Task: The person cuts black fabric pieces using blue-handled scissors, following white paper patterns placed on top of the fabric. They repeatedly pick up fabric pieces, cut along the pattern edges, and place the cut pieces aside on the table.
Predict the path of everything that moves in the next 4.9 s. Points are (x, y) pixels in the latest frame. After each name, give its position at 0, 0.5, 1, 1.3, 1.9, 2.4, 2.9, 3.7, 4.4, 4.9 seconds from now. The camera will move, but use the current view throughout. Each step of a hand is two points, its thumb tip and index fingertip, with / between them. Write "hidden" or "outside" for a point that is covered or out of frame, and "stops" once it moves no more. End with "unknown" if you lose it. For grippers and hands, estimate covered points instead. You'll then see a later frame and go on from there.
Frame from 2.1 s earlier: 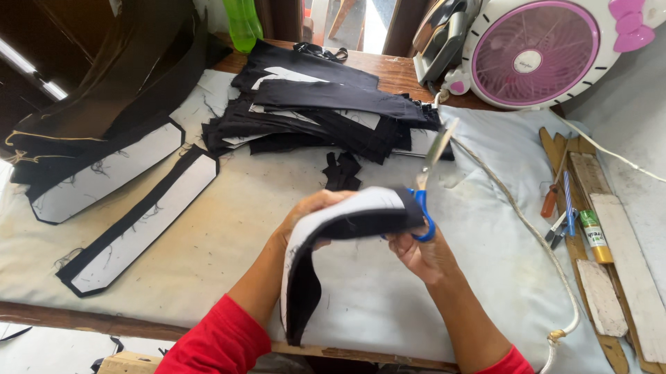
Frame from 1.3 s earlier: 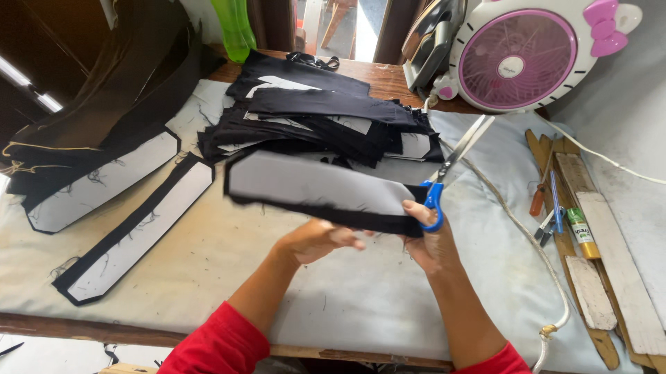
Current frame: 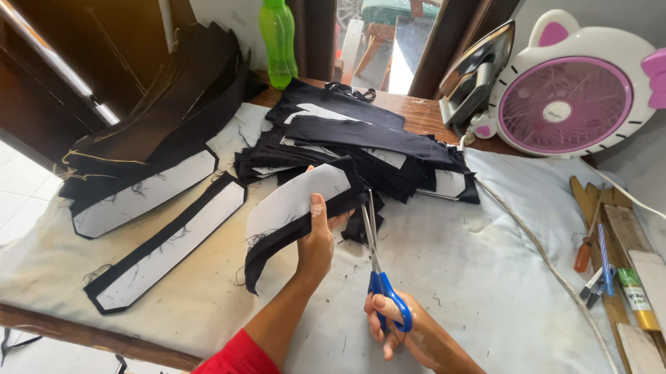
black fabric strip with white pattern: (297, 206) (298, 205) (302, 209) (299, 207) (308, 211) (304, 208) (309, 211) (300, 204) stops
left hand: (319, 203)/(311, 177) (325, 202)/(334, 194) (329, 208)/(329, 189) (328, 204)/(323, 185) (350, 213)/(335, 185) (346, 212)/(331, 183) (353, 214)/(341, 186) (338, 219)/(348, 189) stops
right hand: (371, 299)/(366, 315) (370, 301)/(370, 318) (377, 295)/(375, 318) (374, 299)/(376, 319) (380, 293)/(380, 313) (373, 295)/(380, 319) (376, 293)/(384, 314) (376, 299)/(375, 318) (375, 297)/(378, 321) (371, 298)/(379, 322)

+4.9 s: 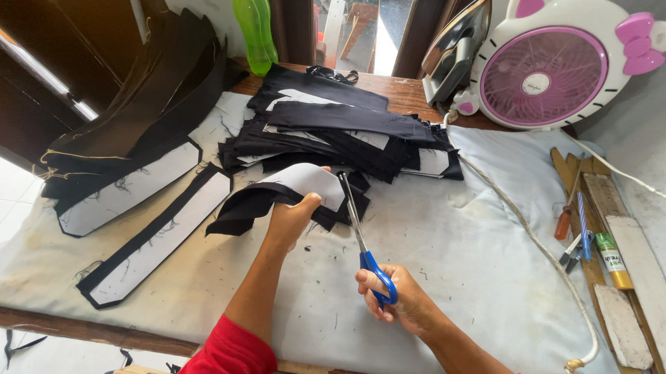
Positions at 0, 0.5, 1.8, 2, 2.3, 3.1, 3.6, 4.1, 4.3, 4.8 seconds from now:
blue-handled scissors: (363, 248) (362, 251) (435, 206) (432, 207) (426, 207) (454, 201) (374, 240) (371, 246) (376, 242) (369, 243)
black fabric strip with white pattern: (279, 190) (279, 190) (106, 201) stops
black fabric strip with white pattern: (351, 118) (351, 118) (364, 120) (362, 108) (350, 69) (389, 199) (303, 163) (319, 174) (329, 185) (311, 192)
left hand: (318, 204)/(329, 177) (315, 204)/(331, 178) (368, 132)/(367, 120) (364, 116)/(359, 118) (340, 105)/(341, 112) (393, 212)/(391, 224) (322, 173)/(317, 168) (353, 184)/(367, 211) (311, 203)/(314, 221) (338, 185)/(339, 193)
right hand: (357, 277)/(366, 300) (355, 281)/(367, 302) (421, 226)/(415, 246) (419, 225)/(413, 247) (410, 229)/(406, 249) (421, 231)/(421, 227) (374, 271)/(359, 286) (363, 277)/(360, 296) (368, 274)/(368, 293) (372, 277)/(361, 293)

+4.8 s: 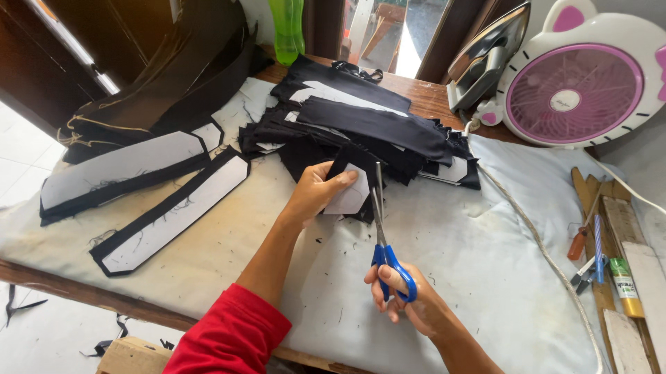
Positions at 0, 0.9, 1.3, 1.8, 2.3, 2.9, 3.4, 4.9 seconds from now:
blue-handled scissors: (381, 240) (379, 241) (377, 243) (378, 251) (381, 264) (384, 262) stops
black fabric strip with white pattern: (331, 182) (333, 184) (330, 183) (323, 189) (326, 197) (331, 213) (330, 210) (339, 221)
left hand: (356, 178)/(357, 187) (360, 186)/(359, 195) (357, 183)/(356, 190) (346, 185)/(339, 194) (347, 182)/(343, 190) (360, 208)/(348, 217) (360, 199)/(356, 206) (372, 216)/(351, 224)
right hand: (381, 273)/(368, 289) (377, 269)/(370, 291) (370, 273)/(371, 296) (380, 281)/(371, 298) (385, 298)/(379, 317) (386, 296)/(381, 312) (387, 292)/(384, 309) (382, 291)/(385, 311)

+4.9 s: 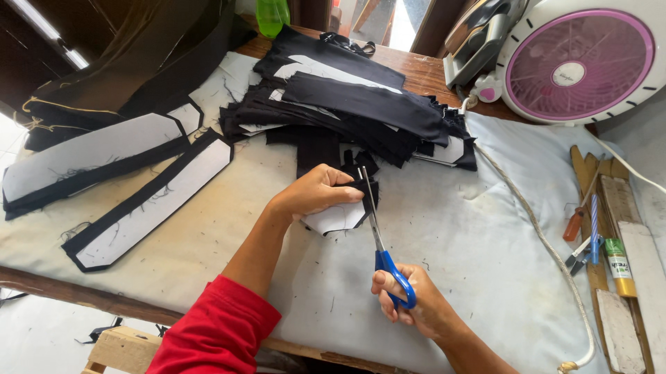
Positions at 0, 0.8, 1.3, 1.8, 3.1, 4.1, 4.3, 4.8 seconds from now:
black fabric strip with white pattern: (329, 208) (333, 212) (333, 212) (334, 211) (300, 148) (301, 161) stops
left hand: (363, 202)/(342, 211) (369, 210)/(348, 215) (368, 210)/(361, 219) (370, 208)/(344, 211) (343, 159)/(356, 166) (325, 185)/(346, 185) stops
right hand: (375, 279)/(378, 298) (384, 281)/(371, 294) (378, 279)/(377, 298) (376, 276)/(383, 299) (387, 276)/(382, 286) (393, 292)/(402, 307) stops

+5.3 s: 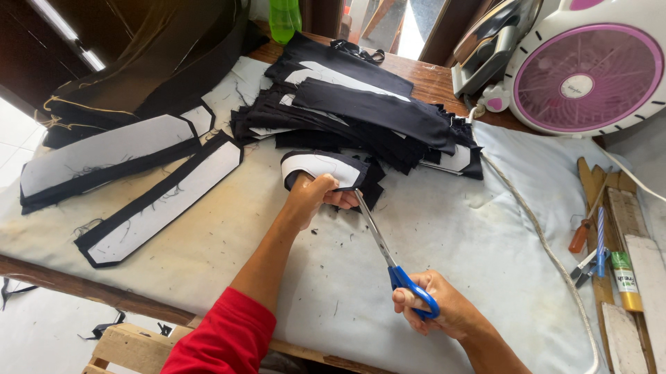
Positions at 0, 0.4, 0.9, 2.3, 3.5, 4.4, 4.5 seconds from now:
blue-handled scissors: (390, 262) (426, 197) (429, 198) (451, 183) (433, 195) (378, 241) (372, 242)
black fabric strip with white pattern: (312, 166) (333, 181) (339, 190) (328, 198) (315, 197) (286, 178) (283, 178)
left hand: (334, 191)/(356, 194) (366, 208)/(371, 228) (318, 154)/(308, 150) (394, 199)/(395, 192) (371, 176)/(389, 184) (335, 154)/(343, 145) (330, 151)/(342, 145)
right hand: (393, 300)/(403, 317) (410, 219)/(397, 230) (411, 242)/(418, 252) (409, 208)/(414, 207) (406, 216)/(402, 221) (373, 275)/(362, 288) (367, 276)/(359, 289)

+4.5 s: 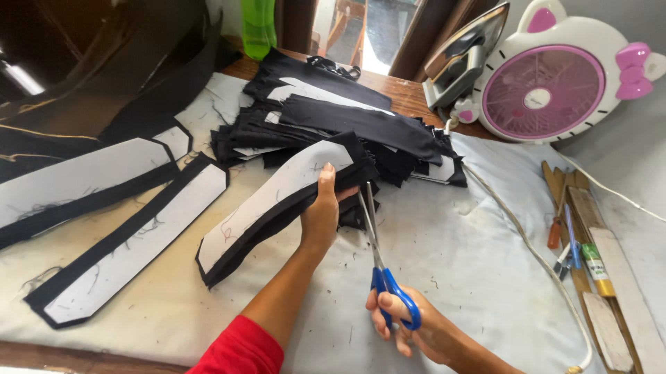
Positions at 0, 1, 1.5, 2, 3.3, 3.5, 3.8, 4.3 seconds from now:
blue-handled scissors: (379, 263) (379, 239) (381, 245) (383, 237) (381, 242) stops
black fabric strip with white pattern: (279, 204) (284, 200) (285, 200) (294, 204) (283, 203) (285, 202) (288, 194) (296, 197)
left hand: (330, 172)/(338, 165) (337, 180)/(334, 176) (336, 179)/(335, 173) (348, 184)/(347, 181) (349, 193)/(348, 199) (363, 198)/(344, 197) (357, 205)/(342, 201) (365, 206)/(340, 205)
right hand: (379, 301)/(370, 314) (382, 271)/(377, 291) (375, 274)/(383, 296) (380, 266)/(382, 290) (382, 273)/(381, 297) (382, 267)/(374, 294) (386, 270)/(378, 295) (386, 267)/(380, 295)

